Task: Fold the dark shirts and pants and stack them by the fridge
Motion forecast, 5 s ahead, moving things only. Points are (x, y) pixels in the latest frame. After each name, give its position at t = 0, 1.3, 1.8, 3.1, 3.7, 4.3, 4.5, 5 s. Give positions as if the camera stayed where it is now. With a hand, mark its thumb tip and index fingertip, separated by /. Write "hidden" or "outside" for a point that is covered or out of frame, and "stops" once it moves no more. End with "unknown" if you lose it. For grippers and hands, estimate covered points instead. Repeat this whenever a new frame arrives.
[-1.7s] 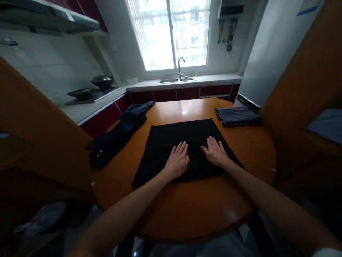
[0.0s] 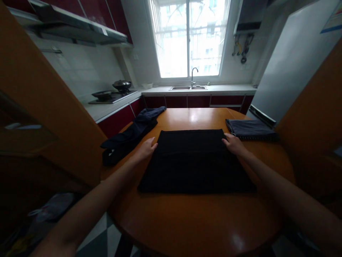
black garment: (193, 158) (193, 156) (193, 157) (195, 172) stops
left hand: (158, 143)/(155, 138) (164, 131)/(163, 130) (155, 126)/(155, 126) (140, 183)/(148, 180) (138, 189)/(145, 187) (159, 158)/(160, 147) (187, 156)/(188, 147) (195, 166)/(198, 154)
right hand: (222, 140)/(223, 135) (219, 128)/(218, 127) (228, 121)/(228, 122) (254, 183)/(246, 181) (256, 188)/(246, 184) (236, 156)/(227, 148) (205, 153)/(204, 145) (197, 163)/(195, 152)

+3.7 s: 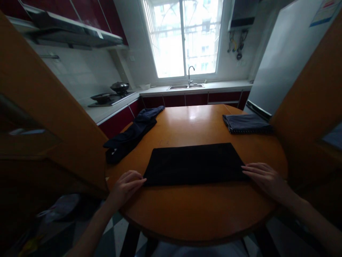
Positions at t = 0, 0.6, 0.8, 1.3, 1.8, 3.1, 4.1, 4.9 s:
left hand: (141, 183)/(147, 181) (159, 153)/(160, 143) (186, 151)/(186, 143) (194, 159)/(196, 148) (194, 159)/(195, 148) (178, 154)/(179, 146) (184, 175)/(185, 160) (166, 170)/(159, 156)
right hand: (251, 176)/(242, 174) (231, 147)/(224, 141) (203, 147)/(202, 140) (196, 157)/(194, 147) (195, 157)/(197, 146) (209, 151)/(206, 143) (207, 169)/(207, 156) (241, 153)/(239, 148)

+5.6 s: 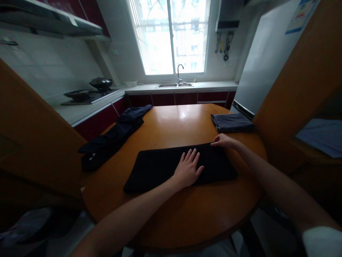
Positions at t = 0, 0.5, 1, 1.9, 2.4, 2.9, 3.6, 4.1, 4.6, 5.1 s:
black garment: (180, 166) (179, 166) (179, 166) (183, 165) (179, 165) (169, 168) (160, 170) (157, 169) (155, 169) (155, 172)
right hand: (210, 146)/(214, 146) (213, 145)/(217, 146) (215, 152)/(214, 149) (215, 145)/(214, 142) (206, 137)/(208, 133) unknown

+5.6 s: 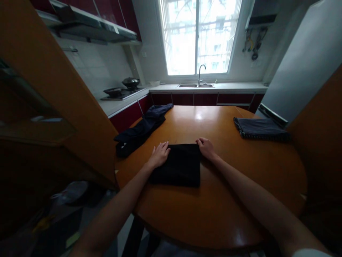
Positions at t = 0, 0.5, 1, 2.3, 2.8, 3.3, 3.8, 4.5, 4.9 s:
left hand: (170, 148)/(170, 143) (167, 144)/(168, 142) (163, 181)/(171, 179) (183, 167)/(186, 158) (183, 156)/(188, 146) stops
right hand: (198, 139)/(196, 143) (182, 163)/(179, 156) (196, 187)/(181, 181) (186, 157)/(186, 147) (183, 158)/(186, 146) (201, 145)/(200, 140) (202, 186)/(188, 166) (201, 180)/(187, 167) (194, 193)/(190, 167)

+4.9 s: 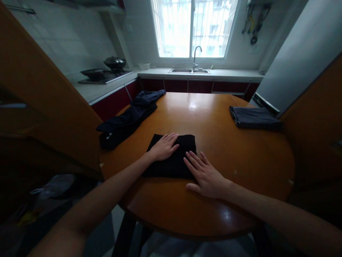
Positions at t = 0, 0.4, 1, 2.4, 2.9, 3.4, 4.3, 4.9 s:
black garment: (171, 156) (171, 156) (171, 156) (174, 153) (228, 137) (264, 105) (254, 110) (251, 112)
left hand: (179, 145)/(179, 136) (179, 145)/(179, 135) (172, 144)/(171, 134) (161, 149)/(150, 135) (209, 138)/(204, 124) (242, 107)/(238, 95) (240, 106)/(237, 100) (253, 114)/(249, 108)
right hand: (188, 184)/(184, 159) (204, 152)/(203, 136) (184, 148)/(186, 135) (189, 148)/(191, 146) (240, 135)/(236, 135) (277, 103)/(272, 105) (266, 104)/(266, 104) (252, 106)/(255, 104)

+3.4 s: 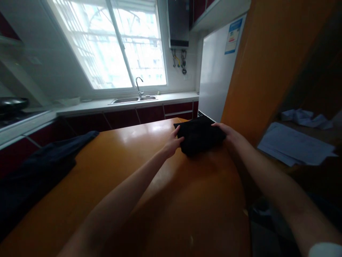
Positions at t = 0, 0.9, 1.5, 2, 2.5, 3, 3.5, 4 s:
left hand: (185, 138)/(179, 125) (186, 133)/(183, 127) (199, 137)/(196, 131) (191, 133)/(185, 129) (201, 143)/(199, 137) (197, 150)/(197, 143) (195, 150)/(196, 143) (198, 155)/(200, 146)
right hand: (212, 126)/(209, 128) (207, 125)/(207, 124) (198, 128)/(200, 125) (203, 127)/(207, 125) (208, 136)/(208, 131) (194, 130)/(194, 126) (201, 128)/(203, 125) (212, 138)/(213, 133)

